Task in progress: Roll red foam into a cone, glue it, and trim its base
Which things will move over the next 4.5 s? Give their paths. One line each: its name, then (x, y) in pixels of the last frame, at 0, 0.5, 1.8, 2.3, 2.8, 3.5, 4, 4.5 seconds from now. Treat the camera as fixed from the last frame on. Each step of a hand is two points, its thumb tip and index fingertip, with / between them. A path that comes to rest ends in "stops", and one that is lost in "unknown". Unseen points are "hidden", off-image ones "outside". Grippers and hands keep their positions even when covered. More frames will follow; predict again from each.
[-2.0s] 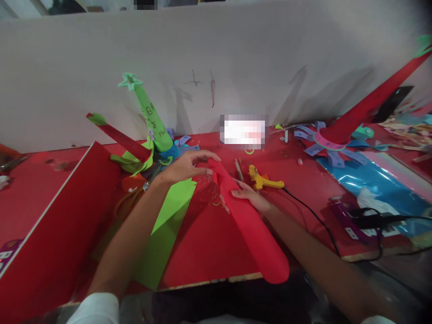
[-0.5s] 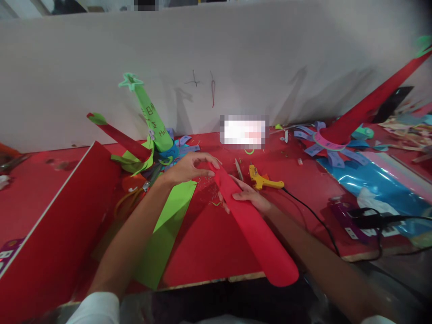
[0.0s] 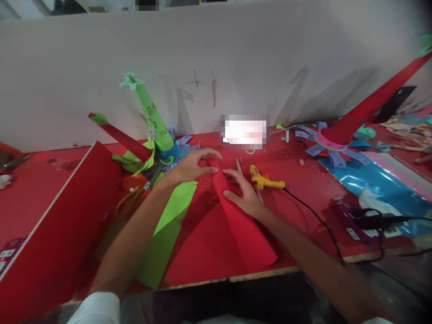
red foam sheet rolled into a cone: (241, 219) (250, 229) (247, 229) (242, 238) (244, 233) (257, 237) (262, 241) (252, 229)
left hand: (220, 170)/(220, 160) (226, 171)/(228, 166) (224, 165)/(223, 164) (228, 171)/(226, 167) (226, 171)/(223, 166) (227, 172)/(225, 170) (227, 176)/(226, 173) (226, 172)/(225, 172)
right hand: (224, 190)/(223, 172) (227, 176)/(230, 180) (223, 184)/(218, 174) (223, 189)/(219, 184) (222, 189)/(217, 177) (229, 187)/(222, 184) (232, 182)/(220, 178) (226, 176)/(230, 182)

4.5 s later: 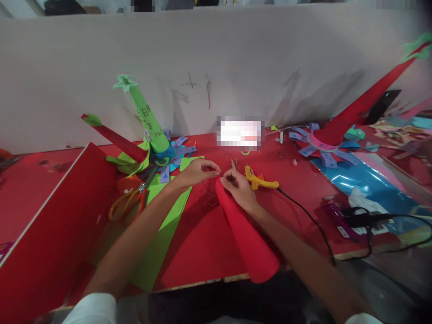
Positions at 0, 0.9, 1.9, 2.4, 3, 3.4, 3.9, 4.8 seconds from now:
red foam sheet rolled into a cone: (246, 229) (246, 217) (241, 219) (244, 214) (248, 230) (241, 212) (248, 213) (208, 170)
left hand: (220, 174)/(220, 173) (217, 163)/(219, 163) (219, 170)/(218, 164) (217, 167)/(215, 163) (223, 173)/(222, 166) (214, 167)/(214, 163) (216, 175)/(218, 165) (168, 167)/(161, 165)
right hand: (221, 177)/(225, 183) (226, 175)/(229, 180) (223, 182)/(219, 174) unknown

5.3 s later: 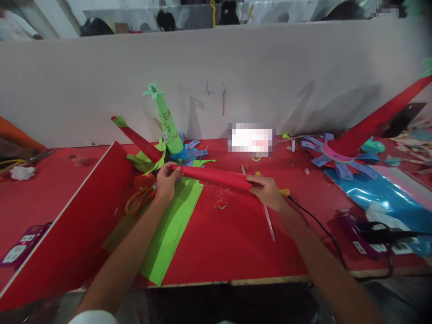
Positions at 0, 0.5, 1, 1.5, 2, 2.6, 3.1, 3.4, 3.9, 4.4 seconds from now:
red foam sheet rolled into a cone: (213, 176) (214, 180) (214, 180) (214, 180) (215, 178) (214, 179) (213, 181) (213, 181) (213, 184) (213, 186)
right hand: (245, 186)/(240, 182) (244, 187)/(246, 195) (243, 191)/(241, 198) (244, 189)/(243, 196) (243, 189)/(243, 197) (242, 190)/(250, 199) unknown

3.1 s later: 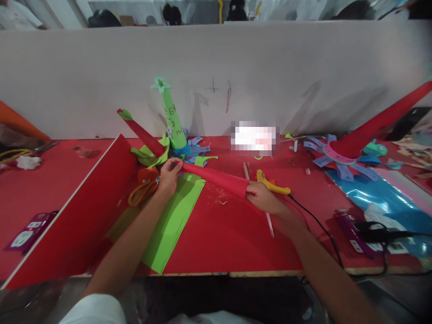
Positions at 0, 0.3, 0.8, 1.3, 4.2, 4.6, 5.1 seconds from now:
red foam sheet rolled into a cone: (215, 177) (215, 177) (215, 180) (215, 182) (217, 187) (215, 184) (241, 225)
left hand: (183, 163)/(179, 162) (182, 162)/(179, 162) (182, 162)/(179, 162) (182, 162)/(179, 162) (185, 164)/(182, 162) (181, 162)/(177, 160) (215, 171)/(212, 167)

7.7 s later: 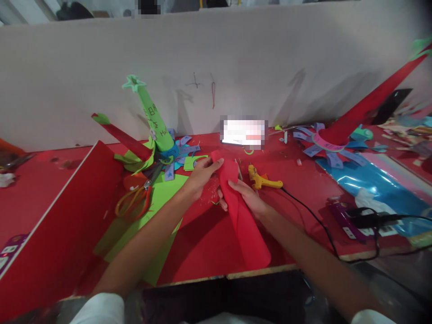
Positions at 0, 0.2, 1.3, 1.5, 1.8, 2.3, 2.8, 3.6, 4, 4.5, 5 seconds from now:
red foam sheet rolled into a cone: (241, 212) (238, 202) (219, 194) (217, 194) (219, 193) (219, 190) (216, 190) (199, 166) (202, 170) (201, 173) (204, 175)
left hand: (227, 159)/(224, 164) (219, 153)/(217, 158) (210, 149)/(204, 151) (208, 146)/(201, 149) (212, 150)/(205, 151) (214, 151)/(207, 148) (210, 146)/(205, 147) (166, 129)/(164, 140) (175, 133)/(171, 140) (178, 133)/(175, 141) (182, 134)/(178, 143)
right hand: (228, 180)/(223, 187) (233, 177)/(219, 178) (217, 196)/(211, 178) (219, 198)/(210, 182) (214, 199)/(211, 180) (215, 200)/(213, 182) (217, 202)/(210, 183) (232, 186)/(226, 184) (223, 198)/(215, 202) (220, 201)/(212, 190) (222, 205)/(214, 193)

